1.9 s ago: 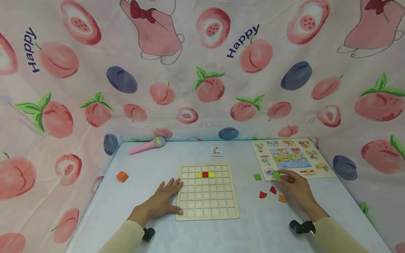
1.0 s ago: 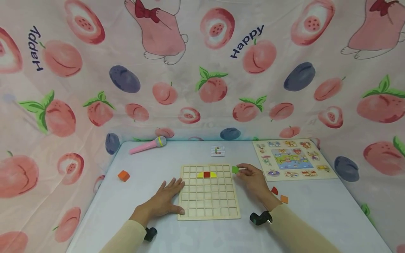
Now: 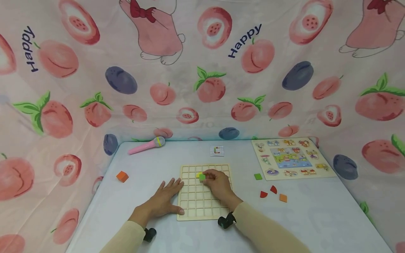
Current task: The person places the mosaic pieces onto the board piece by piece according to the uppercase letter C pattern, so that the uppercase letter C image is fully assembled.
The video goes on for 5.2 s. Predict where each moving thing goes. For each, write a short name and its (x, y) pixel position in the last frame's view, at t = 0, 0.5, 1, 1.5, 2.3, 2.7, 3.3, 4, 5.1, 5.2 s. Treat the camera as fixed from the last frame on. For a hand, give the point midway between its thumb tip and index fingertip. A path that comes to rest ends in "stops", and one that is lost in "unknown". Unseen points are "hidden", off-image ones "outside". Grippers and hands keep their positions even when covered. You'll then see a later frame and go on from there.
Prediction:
green square tile: (258, 176) (258, 176) (258, 176) (258, 176) (258, 176) (257, 177) (250, 174) (243, 166) (216, 173) (213, 175)
right hand: (204, 177) (202, 180) (201, 181) (204, 177) (258, 170) (259, 176) (251, 174) (245, 166) (219, 173) (217, 175)

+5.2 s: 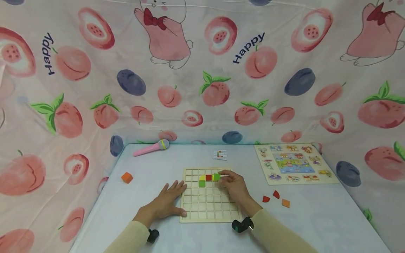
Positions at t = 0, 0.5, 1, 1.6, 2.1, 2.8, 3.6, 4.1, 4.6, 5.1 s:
green square tile: (216, 177) (207, 183) (203, 188) stops
red quarter-circle tile: (266, 199) (266, 199) (266, 199) (266, 199) (266, 199) (266, 199) (266, 199) (266, 199) (263, 198) (254, 197)
right hand: (220, 177) (208, 184) (205, 189) (205, 191) (205, 190) (207, 185) (251, 184) (268, 193) (263, 199) (256, 199)

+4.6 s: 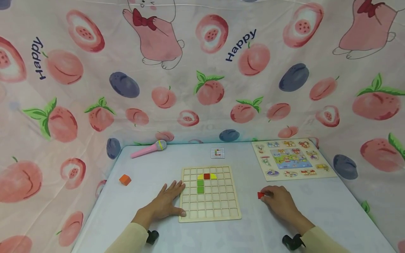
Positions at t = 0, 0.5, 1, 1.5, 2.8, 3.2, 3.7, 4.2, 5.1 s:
red quarter-circle tile: (261, 195) (252, 194) (250, 195) (249, 191) (204, 189) (201, 195) stops
right hand: (262, 196) (254, 196) (253, 195) (251, 192) (206, 191) (203, 196) (203, 197) (203, 197) (210, 187)

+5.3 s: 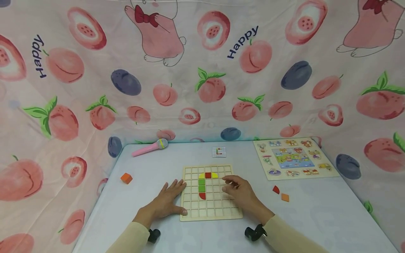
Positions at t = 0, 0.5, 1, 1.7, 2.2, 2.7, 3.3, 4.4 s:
orange square tile: (285, 197) hidden hidden (285, 192) (286, 182) (265, 176) (235, 176) (210, 193)
right hand: (224, 183) (259, 179) (282, 187) (288, 191) (289, 182) (267, 175) (238, 177) (212, 192)

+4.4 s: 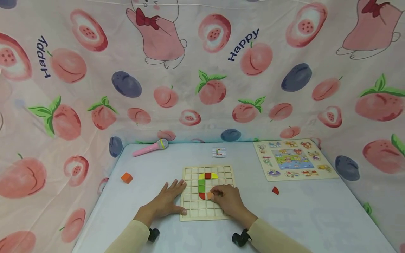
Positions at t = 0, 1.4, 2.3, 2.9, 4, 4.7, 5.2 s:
red quarter-circle tile: (275, 190) (275, 190) (275, 190) (275, 190) (267, 189) (266, 187) (260, 184)
right hand: (212, 195) (214, 190) (258, 180) (278, 189) (269, 190) (268, 188) (262, 184)

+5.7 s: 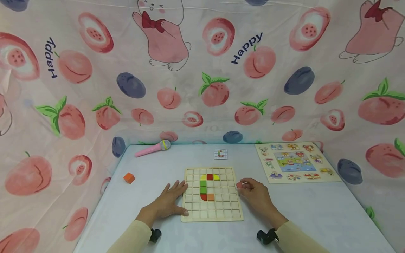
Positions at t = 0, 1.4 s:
red quarter-circle tile: (239, 185) (218, 196)
right hand: (240, 186) (219, 197)

